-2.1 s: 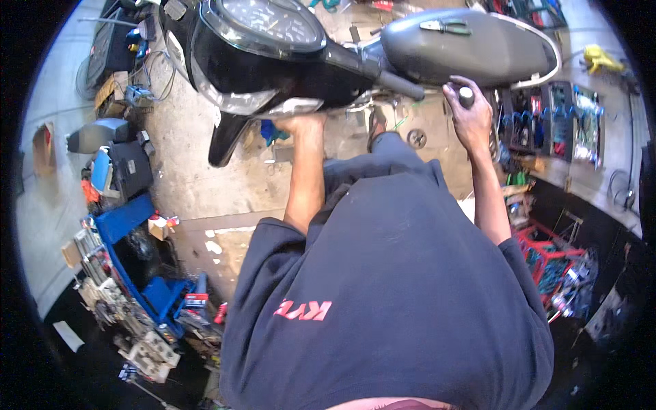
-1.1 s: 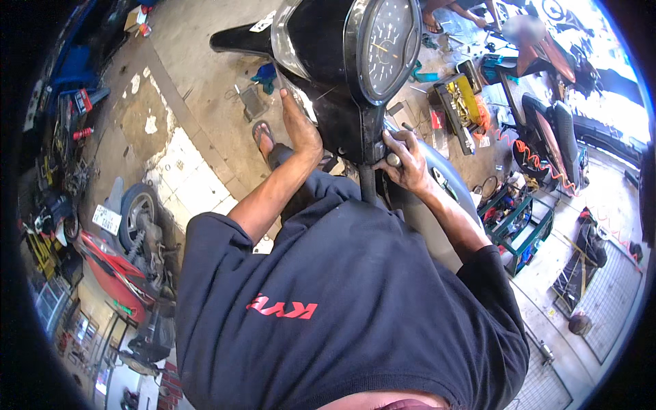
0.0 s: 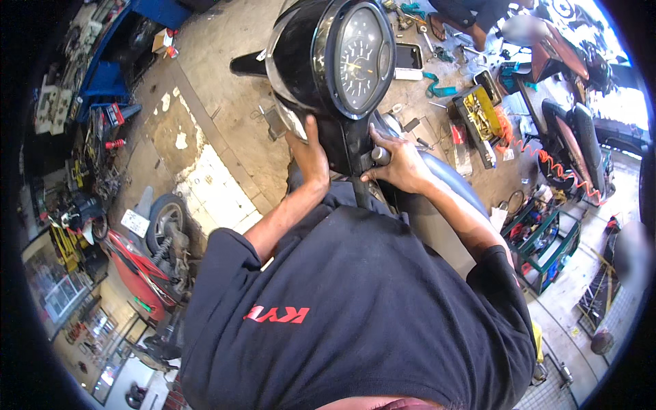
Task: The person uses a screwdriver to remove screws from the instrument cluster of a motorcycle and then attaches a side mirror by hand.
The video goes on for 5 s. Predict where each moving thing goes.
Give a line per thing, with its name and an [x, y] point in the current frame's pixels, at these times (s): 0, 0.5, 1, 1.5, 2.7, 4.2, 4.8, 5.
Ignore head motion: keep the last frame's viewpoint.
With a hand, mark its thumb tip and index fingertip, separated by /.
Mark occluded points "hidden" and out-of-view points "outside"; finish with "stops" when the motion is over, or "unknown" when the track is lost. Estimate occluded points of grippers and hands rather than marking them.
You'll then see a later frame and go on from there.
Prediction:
screwdriver with metal-capped handle: [380, 155] [369, 142] [376, 131] [377, 129] [368, 157] [396, 170] [375, 162] [377, 159]
black handlebar cowl with speedometer: [330, 74] [326, 81] [329, 83] [333, 89] [340, 84] [304, 73] [336, 93] [332, 87]
left hand: [308, 119]/[295, 122] [330, 140]/[313, 125] [337, 142]/[317, 128] [340, 136]/[326, 125] [348, 132]/[322, 125] [342, 170]/[324, 149] [320, 136]/[326, 119] [327, 134]/[329, 115]
right hand: [366, 182]/[375, 124] [347, 158]/[362, 131] [356, 146]/[368, 132] [353, 151]/[368, 132] [349, 178]/[385, 112] [350, 175]/[358, 129] [345, 172]/[380, 123] [347, 171]/[382, 123]

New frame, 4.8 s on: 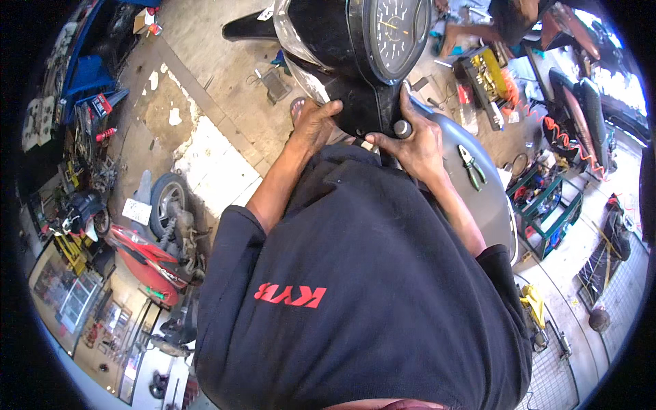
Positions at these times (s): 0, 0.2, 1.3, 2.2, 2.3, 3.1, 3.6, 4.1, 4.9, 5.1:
screwdriver with metal-capped handle: [403, 129] [405, 125] [428, 141] [396, 128] [395, 128] [402, 131] [389, 123] [397, 133] outside outside
black handlebar cowl with speedometer: [357, 53] [352, 47] [353, 23] [355, 18] [354, 17] [353, 16] [344, 15] [347, 18] outside outside
left hand: [341, 101]/[343, 81] [350, 98]/[348, 76] [354, 94]/[345, 74] [358, 96]/[349, 84] [359, 96]/[346, 89] [360, 98]/[356, 92] [354, 100]/[347, 90] [234, 12]/[265, 21] outside outside
right hand: [371, 140]/[406, 86] [373, 138]/[408, 86] [405, 136]/[419, 114] [365, 139]/[405, 100] [365, 139]/[401, 100] [375, 141]/[403, 102] [360, 136]/[397, 94] [367, 139]/[400, 95] outside outside

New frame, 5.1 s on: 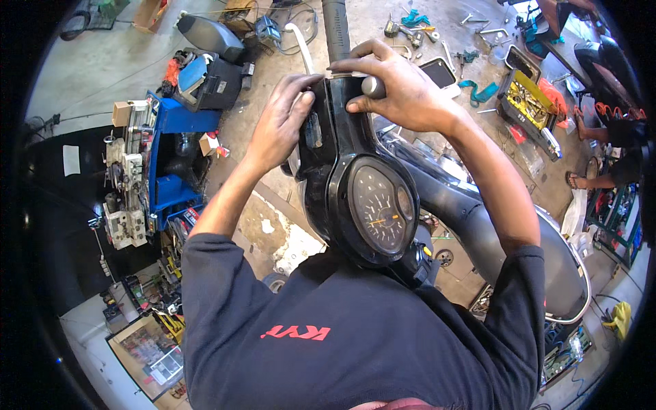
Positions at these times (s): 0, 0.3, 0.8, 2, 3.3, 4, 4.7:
screwdriver with metal-capped handle: [373, 88] [355, 101] [349, 100] [351, 90] [372, 96] [384, 87] [399, 84]
black handlebar cowl with speedometer: [357, 190] [367, 177] [381, 160] [389, 160] [365, 137] [343, 158] [338, 180]
left hand: [310, 96]/[316, 80] [309, 92]/[315, 84] [304, 91]/[307, 87] [284, 100]/[283, 95] [313, 117]/[312, 86] [326, 96]/[349, 83] [335, 110]/[361, 100]
right hand: [353, 109]/[336, 70] [348, 124]/[337, 81] [346, 114]/[334, 81] [358, 103]/[352, 81] [353, 116]/[353, 78] [363, 128]/[366, 88] [373, 118]/[395, 72]

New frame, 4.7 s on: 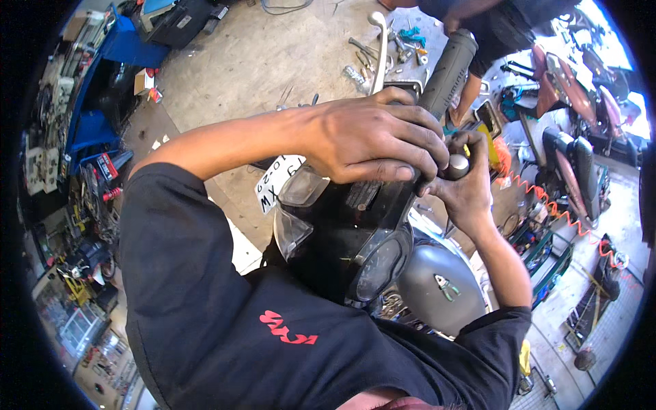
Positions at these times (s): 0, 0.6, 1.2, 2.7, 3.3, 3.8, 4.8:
screwdriver with metal-capped handle: [456, 166] [319, 303] [341, 290] [333, 271] [183, 149] [301, 223] [356, 181]
black handlebar cowl with speedometer: [348, 236] [335, 241] [343, 226] [361, 225] [344, 257] [365, 269] [389, 274]
left hand: [404, 182]/[428, 175] [414, 170]/[424, 171] [412, 169]/[421, 173] [427, 163]/[425, 176] [426, 138]/[437, 138] [437, 143]/[437, 147] [412, 137]/[424, 145]
right hand: [414, 185]/[453, 146] [238, 372]/[248, 373] [274, 394]/[263, 382] [267, 363]/[253, 352] [137, 218]/[167, 151] [257, 271]/[262, 220] [225, 270]/[225, 243]

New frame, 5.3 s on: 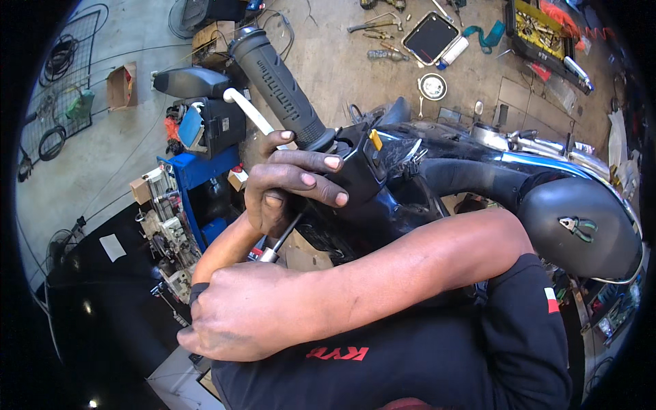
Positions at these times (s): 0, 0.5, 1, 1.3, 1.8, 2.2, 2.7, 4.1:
screwdriver with metal-capped handle: [270, 254] [214, 300] [232, 310] [221, 304] [193, 313] [314, 211] [378, 163] [374, 165]
black handlebar cowl with speedometer: [369, 215] [348, 321] [365, 275] [378, 274] [381, 275] [381, 258] [373, 265] [364, 251]
left hand: [265, 201]/[306, 181] [230, 195]/[241, 156] [341, 238]/[321, 157] [354, 223]/[328, 142] [351, 222]/[313, 148] [358, 216]/[311, 152] [343, 236]/[298, 165] [323, 211]/[301, 174]
right hand: [213, 342]/[217, 328] [228, 323]/[214, 315] [247, 299]/[229, 297] [243, 297]/[227, 293] [201, 314]/[188, 311] [323, 233]/[263, 190] [366, 207]/[314, 164] [349, 206]/[329, 169]

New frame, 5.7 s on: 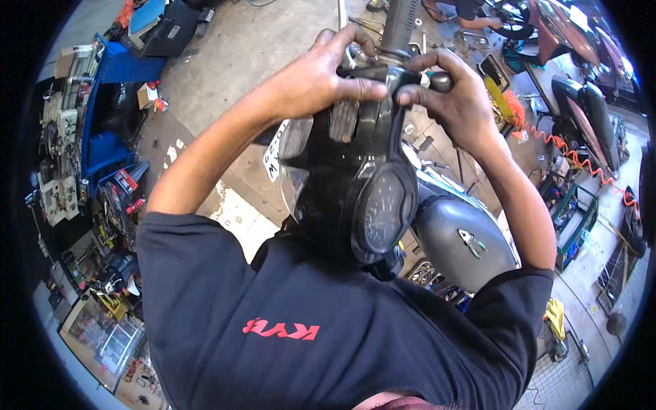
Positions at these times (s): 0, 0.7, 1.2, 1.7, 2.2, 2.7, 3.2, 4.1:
screwdriver with metal-capped handle: [439, 81] [454, 194] [453, 255] [449, 251] [454, 247] [437, 257] [441, 258] [439, 264]
left hand: [381, 98]/[363, 54] [305, 158]/[288, 125] [335, 259]/[346, 235] [324, 272]/[336, 248] [327, 280]/[333, 255] [325, 275]/[335, 252] [329, 271]/[335, 247] [331, 263]/[337, 237]
right hand: [397, 103]/[415, 71] [417, 217]/[436, 189] [489, 261]/[500, 234] [470, 254]/[475, 228] [456, 257]/[468, 235] [436, 267]/[459, 239] [439, 268]/[459, 247] [441, 270]/[463, 255]

